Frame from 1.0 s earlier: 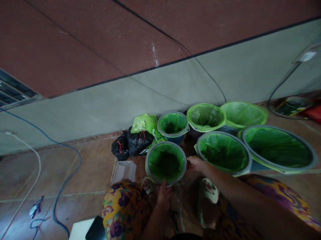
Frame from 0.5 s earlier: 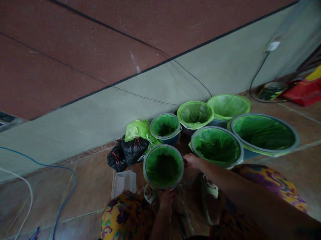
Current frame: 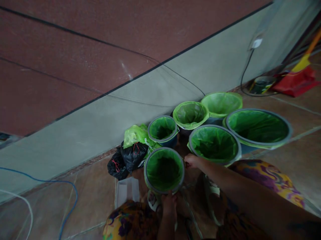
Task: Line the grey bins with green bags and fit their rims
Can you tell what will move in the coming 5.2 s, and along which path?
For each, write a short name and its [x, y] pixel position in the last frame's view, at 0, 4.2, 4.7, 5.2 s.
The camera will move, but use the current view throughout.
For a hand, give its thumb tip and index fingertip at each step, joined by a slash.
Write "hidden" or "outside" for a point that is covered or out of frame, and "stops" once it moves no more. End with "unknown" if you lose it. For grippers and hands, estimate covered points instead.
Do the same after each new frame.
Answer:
grey bin with green bag and grey rim: [164, 171] [174, 164] stops
left hand: [172, 192]/[168, 192] [173, 185]/[172, 180] [171, 148]/[171, 146] [183, 124]/[183, 127]
right hand: [183, 162]/[182, 160] [203, 127]/[203, 129] unknown

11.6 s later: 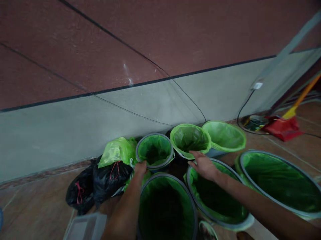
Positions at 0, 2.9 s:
small grey bin with green bag and grey rim: [154, 151] [161, 154]
right hand: [190, 161]/[189, 152] [224, 159]/[222, 160]

